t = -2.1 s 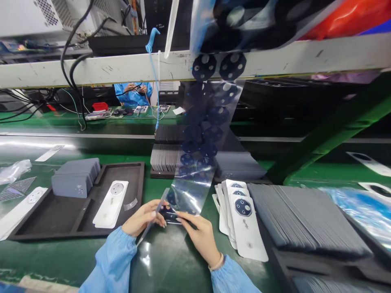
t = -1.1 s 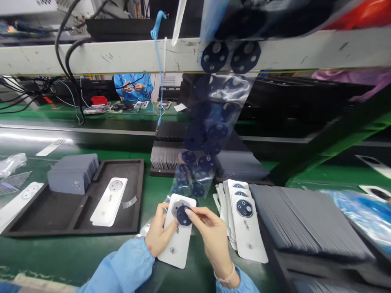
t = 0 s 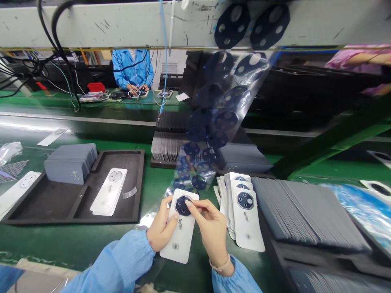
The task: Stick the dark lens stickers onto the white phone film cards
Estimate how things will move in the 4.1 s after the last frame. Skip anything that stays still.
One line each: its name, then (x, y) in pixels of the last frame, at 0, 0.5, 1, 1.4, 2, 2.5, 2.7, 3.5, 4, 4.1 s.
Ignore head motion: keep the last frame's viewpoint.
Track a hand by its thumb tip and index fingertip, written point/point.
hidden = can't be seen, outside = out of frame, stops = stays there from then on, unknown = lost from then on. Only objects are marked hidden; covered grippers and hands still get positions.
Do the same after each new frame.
white phone film card: (180, 226) (179, 227) (179, 227) (179, 226) (179, 227) (177, 233) (174, 219) (252, 220) (250, 224) (250, 224)
white phone film card: (110, 191) (110, 191) (110, 191) (110, 191) (110, 191) (110, 191) (110, 191) (110, 189) (99, 183) (115, 177)
dark round lens sticker: (184, 206) (184, 206) (183, 206) (184, 205) (182, 206) (182, 212) (172, 197) (245, 201) (245, 205) (245, 205)
left hand: (179, 211)/(178, 198) (179, 211)/(178, 198) (179, 211)/(178, 198) (178, 212)/(178, 198) (178, 210)/(174, 203) (181, 211)/(174, 205) (169, 200)/(163, 194) (122, 182)/(99, 176) (115, 177)/(88, 170) (114, 179)/(102, 164)
right hand: (187, 203)/(189, 204) (188, 204)/(190, 204) (187, 204)/(189, 204) (187, 204)/(189, 204) (182, 206)/(194, 198) (192, 202)/(187, 200) (179, 214)/(191, 190) (222, 209)/(229, 192) (174, 202)/(172, 187) (172, 203)/(176, 184)

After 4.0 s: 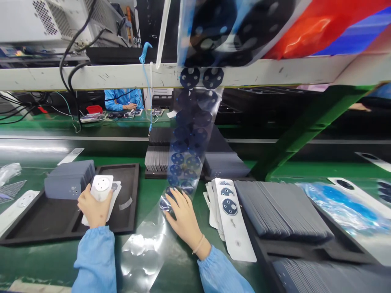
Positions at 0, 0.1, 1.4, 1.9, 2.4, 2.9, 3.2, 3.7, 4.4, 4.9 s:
white phone film card: (98, 196) (113, 188) (142, 232) (156, 217) (170, 231) (172, 231) (172, 231) (171, 231) (170, 237) (166, 225)
dark round lens sticker: hidden hidden (165, 206) (175, 212) (171, 212) (171, 212) (171, 212) (171, 212) (171, 216) (162, 205)
left hand: (113, 189)/(89, 184) (113, 189)/(101, 178) (148, 222)/(159, 204) (157, 203)/(151, 196) (171, 213)/(165, 204) (170, 216)/(166, 203) (170, 216)/(167, 204) (170, 214)/(167, 203) (174, 217)/(167, 209) (161, 207)/(157, 201)
right hand: (168, 209)/(165, 195) (166, 210)/(168, 191) (165, 219)/(162, 221) (177, 204)/(180, 207) (173, 207)/(178, 211) (173, 208)/(178, 212) (173, 208)/(178, 212) (173, 208)/(177, 213) (176, 206)/(174, 203) (168, 221)/(165, 206)

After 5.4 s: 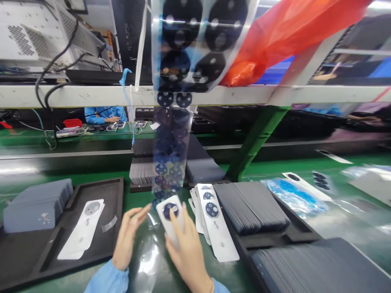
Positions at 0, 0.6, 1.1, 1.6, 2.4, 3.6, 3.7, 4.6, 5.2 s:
white phone film card: (174, 225) (218, 223) (222, 235) stops
white phone film card: (85, 225) (87, 223) (87, 222) (131, 228) (145, 223) (162, 232) (161, 232) (161, 232) (158, 233)
dark round lens sticker: (171, 212) (213, 210) (215, 217) stops
dark round lens sticker: hidden hidden (168, 210) (166, 207) (168, 218) (163, 219) (162, 219) (163, 219) (158, 220)
left hand: (137, 216)/(139, 211) (99, 213)/(81, 209) (90, 210)/(78, 210) (129, 207)/(129, 210) (143, 211)/(139, 201) (159, 222)/(160, 215) (159, 222)/(159, 215) (159, 221)/(159, 216) (159, 224)/(155, 222)
right hand: (174, 232)/(173, 210) (187, 216)/(195, 197) (169, 214)/(168, 199) (172, 218)/(159, 216) (170, 215)/(173, 215) (165, 217)/(169, 221) (165, 217)/(170, 221) (165, 217)/(169, 221) (162, 218)/(177, 204)

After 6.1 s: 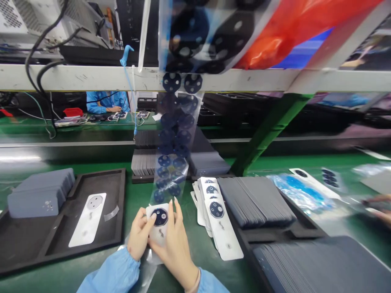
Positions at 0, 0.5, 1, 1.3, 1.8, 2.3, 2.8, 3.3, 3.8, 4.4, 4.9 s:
white phone film card: (159, 231) (218, 218) (222, 231) stops
white phone film card: (88, 219) (92, 216) (91, 217) (92, 217) (90, 218) (88, 216) (137, 237) (149, 235) (150, 231) (152, 231) (153, 233)
dark round lens sticker: (159, 217) (216, 202) (219, 215) stops
dark round lens sticker: hidden hidden hidden hidden hidden hidden (153, 206) (160, 210) (157, 208) stops
left hand: (158, 214)/(153, 217) (94, 198)/(84, 196) (98, 205)/(83, 204) (105, 205)/(87, 208) (101, 209)/(86, 205) (97, 202)/(82, 202) (138, 207)/(149, 205) (145, 217)/(157, 215) (146, 218)/(157, 213) (149, 219)/(159, 215) (148, 220)/(157, 222)
right hand: (153, 232)/(171, 201) (211, 214)/(217, 200) (177, 208)/(189, 186) (169, 209)/(188, 185) (169, 208)/(184, 187) (171, 210)/(187, 188) (167, 213)/(174, 191) (163, 216)/(158, 214) (164, 217)/(158, 214) stops

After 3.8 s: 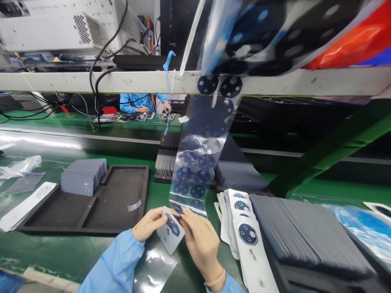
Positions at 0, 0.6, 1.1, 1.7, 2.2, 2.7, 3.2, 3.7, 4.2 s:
white phone film card: (170, 230) (172, 230) (173, 232) (159, 207) (182, 229) (183, 231) (182, 232) (181, 233) (179, 240)
dark round lens sticker: (178, 209) (178, 208) (179, 209) (189, 223) (182, 214) (183, 214) (183, 214) (181, 216) (182, 221)
left hand: (168, 216)/(178, 214) (171, 218)/(180, 217) (170, 219)/(178, 224) (151, 192)/(155, 192) (178, 211)/(182, 208) (179, 213)/(184, 211) (178, 213)/(184, 211) (182, 217)/(182, 213) (187, 225)/(182, 216)
right hand: (185, 220)/(180, 215) (187, 221)/(179, 217) (187, 222)/(179, 216) (182, 219)/(188, 224) (184, 213)/(194, 211) (184, 213)/(196, 213) (184, 213)/(195, 213) (182, 215)/(191, 213) (188, 212)/(185, 209)

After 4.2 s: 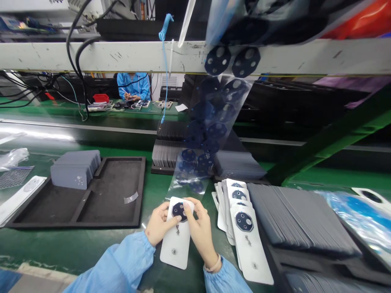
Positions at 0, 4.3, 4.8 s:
white phone film card: (177, 233) (260, 245) (260, 245)
white phone film card: hidden (104, 191) (165, 202)
dark round lens sticker: (180, 212) (248, 226) (248, 226)
left hand: (185, 217)/(179, 207) (110, 178)/(107, 178) (166, 178)/(169, 180)

